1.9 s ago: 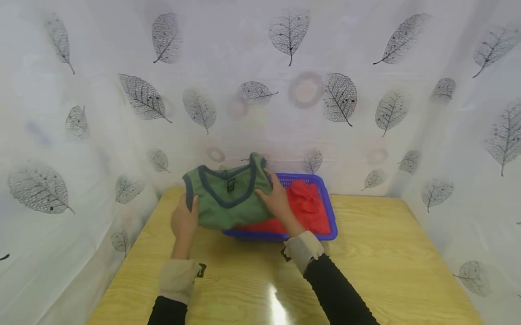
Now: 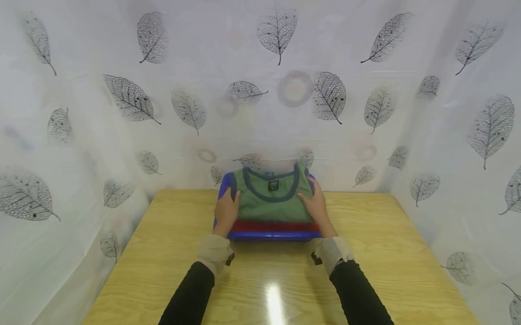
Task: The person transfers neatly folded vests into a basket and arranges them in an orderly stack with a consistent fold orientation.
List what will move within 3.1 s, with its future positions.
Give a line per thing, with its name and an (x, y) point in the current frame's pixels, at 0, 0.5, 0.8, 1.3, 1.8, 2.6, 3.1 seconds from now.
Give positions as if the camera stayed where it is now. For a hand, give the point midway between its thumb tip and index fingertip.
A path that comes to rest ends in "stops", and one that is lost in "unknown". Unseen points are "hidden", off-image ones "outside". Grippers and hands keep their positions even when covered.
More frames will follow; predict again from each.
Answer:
folded green vest with blue trim: (273, 196) (271, 202) (271, 203) stops
left hand: (234, 189) (234, 196) (235, 196) (236, 199) (236, 196) (235, 201) (239, 200)
right hand: (303, 186) (300, 191) (300, 192) (299, 194) (299, 192) (299, 195) (297, 196)

